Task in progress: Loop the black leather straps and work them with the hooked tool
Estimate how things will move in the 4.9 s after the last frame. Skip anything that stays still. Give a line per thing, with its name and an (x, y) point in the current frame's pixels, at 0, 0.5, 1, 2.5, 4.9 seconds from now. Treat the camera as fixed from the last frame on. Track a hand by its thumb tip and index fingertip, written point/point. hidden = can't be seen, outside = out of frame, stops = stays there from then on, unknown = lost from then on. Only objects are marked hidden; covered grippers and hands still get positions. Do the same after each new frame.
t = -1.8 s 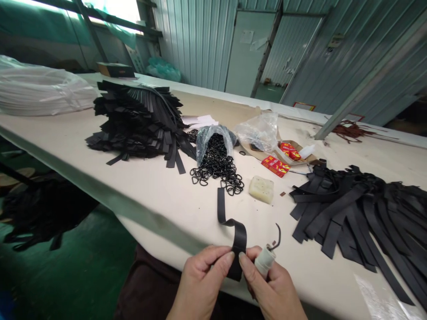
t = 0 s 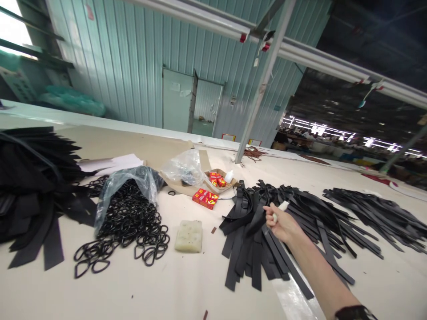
white-handled hooked tool: (280, 210) (302, 259) (316, 241) (296, 240) (329, 228)
black leather strap: (259, 222) (259, 231) (259, 231) (271, 253) hidden
pile of looped black straps: (280, 227) (280, 227) (281, 225) (290, 215) (289, 220)
right hand: (266, 202)/(263, 202) (287, 254)/(293, 269) (295, 231)/(298, 242) (279, 241)/(278, 247) (323, 229)/(329, 234)

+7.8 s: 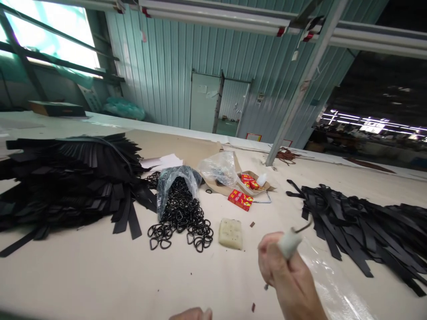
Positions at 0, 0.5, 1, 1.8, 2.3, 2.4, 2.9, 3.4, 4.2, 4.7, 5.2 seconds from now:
white-handled hooked tool: (290, 242) (246, 250) (214, 255) outside outside outside outside outside outside outside outside
thin metal craft knife: (262, 202) (262, 202) (264, 204) outside outside outside outside hidden outside hidden outside
right hand: (266, 242)/(259, 253) (239, 262)/(231, 238) (259, 207)/(260, 204) outside outside outside outside outside outside unknown

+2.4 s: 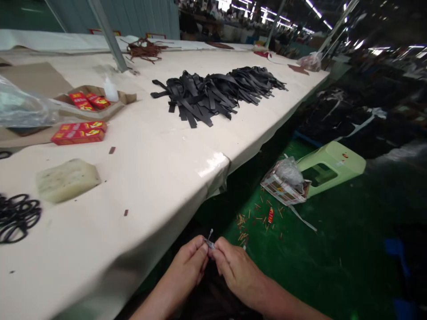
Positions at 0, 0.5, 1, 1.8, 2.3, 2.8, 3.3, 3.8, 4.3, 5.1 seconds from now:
white-handled hooked tool: (203, 252) (222, 238) (215, 238) (216, 247) (214, 258) (211, 252) (210, 259) (200, 265) (206, 262) (202, 276)
thin metal craft knife: (216, 248) (234, 231) (259, 214) (229, 236) (253, 231) (222, 248) (221, 253) (231, 249) (218, 253) (246, 250)
left hand: (217, 241)/(209, 257) (228, 235)/(223, 247) (225, 234)/(221, 250) (227, 236)/(221, 253) (220, 249)/(212, 269) (216, 253)/(214, 266) (213, 259)/(215, 271) (206, 263)/(200, 285) (215, 250)/(214, 268) (211, 262)/(205, 287)
right hand: (216, 252)/(216, 263) (231, 237)/(230, 247) (254, 216)/(251, 227) (229, 244)/(228, 254) (248, 233)/(245, 247) (221, 257)/(219, 267) (221, 260)/(219, 272) (234, 252)/(236, 264) (220, 264)/(220, 276) (241, 245)/(239, 260)

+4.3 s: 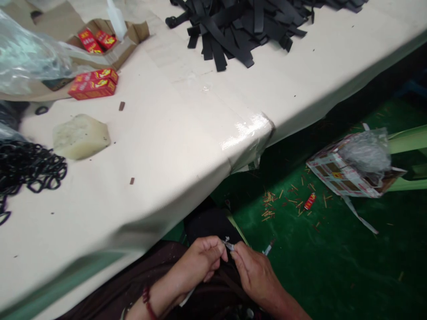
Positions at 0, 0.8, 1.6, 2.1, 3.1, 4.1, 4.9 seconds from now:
white-handled hooked tool: (217, 251) (209, 266) (218, 242) (219, 247) (189, 288) (215, 246) (219, 249)
thin metal craft knife: (233, 248) (272, 250) (239, 242) (229, 248) (226, 248) (238, 236) (241, 229)
left hand: (229, 243)/(225, 260) (221, 256)/(212, 276) (218, 247)/(221, 263) (219, 249)/(225, 263) (220, 250)/(216, 264) (220, 250)/(221, 262) (228, 244)/(226, 260)
right hand: (235, 253)/(233, 264) (266, 238)/(260, 251) (240, 246)/(238, 256) (230, 253)/(229, 263) (227, 254)/(225, 265) (233, 241)/(232, 247) (237, 232)/(240, 246)

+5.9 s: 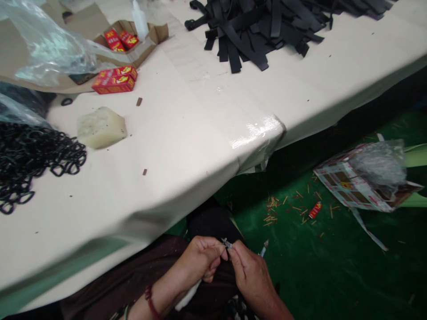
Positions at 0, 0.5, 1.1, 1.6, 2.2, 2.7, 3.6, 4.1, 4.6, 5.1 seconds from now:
white-handled hooked tool: (197, 284) (214, 246) (216, 249) (221, 247) (218, 247) (220, 246) (215, 249) (206, 245) (210, 251) (212, 249)
thin metal craft knife: (231, 246) (240, 233) (240, 236) (233, 235) (227, 249) (229, 246) (223, 250) (235, 239) (221, 252) (237, 231)
left hand: (229, 246)/(225, 258) (223, 245)/(221, 260) (226, 249)/(225, 266) (222, 248)/(221, 268) (220, 246)/(216, 269) (220, 247)/(220, 263) (219, 248)/(218, 262) (213, 245)/(215, 259) (217, 248)/(217, 264) (215, 251)/(219, 267)
right hand: (231, 251)/(228, 263) (251, 236)/(248, 249) (241, 239)/(239, 252) (234, 231)/(234, 244) (228, 253)/(228, 267) (243, 242)/(241, 253) (224, 255)/(221, 267) (239, 245)/(240, 258) (222, 256)/(219, 267) (241, 234)/(239, 245)

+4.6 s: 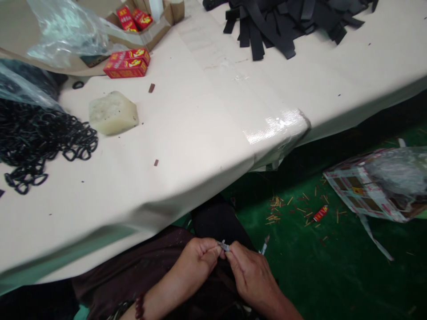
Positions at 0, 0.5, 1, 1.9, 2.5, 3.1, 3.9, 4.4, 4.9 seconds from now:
white-handled hooked tool: (219, 247) (221, 246) (224, 248) (221, 246) (220, 247) (221, 248) (200, 255) (213, 242) (218, 250)
thin metal craft knife: (228, 249) (245, 229) (238, 233) (229, 249) (229, 248) (232, 250) (263, 241) (224, 234) (236, 231)
left hand: (226, 246)/(224, 261) (225, 248)/(227, 264) (230, 249)/(227, 268) (221, 247)/(217, 270) (223, 247)/(219, 266) (225, 249)/(225, 266) (214, 251)/(209, 266) (219, 244)/(217, 261) (220, 253)/(219, 271)
right hand: (230, 253)/(226, 263) (250, 233)/(247, 244) (237, 232)/(239, 247) (230, 253)/(230, 267) (232, 252)/(231, 263) (233, 253)/(231, 260) (256, 242)/(252, 253) (224, 240)/(221, 243) (231, 229)/(230, 241)

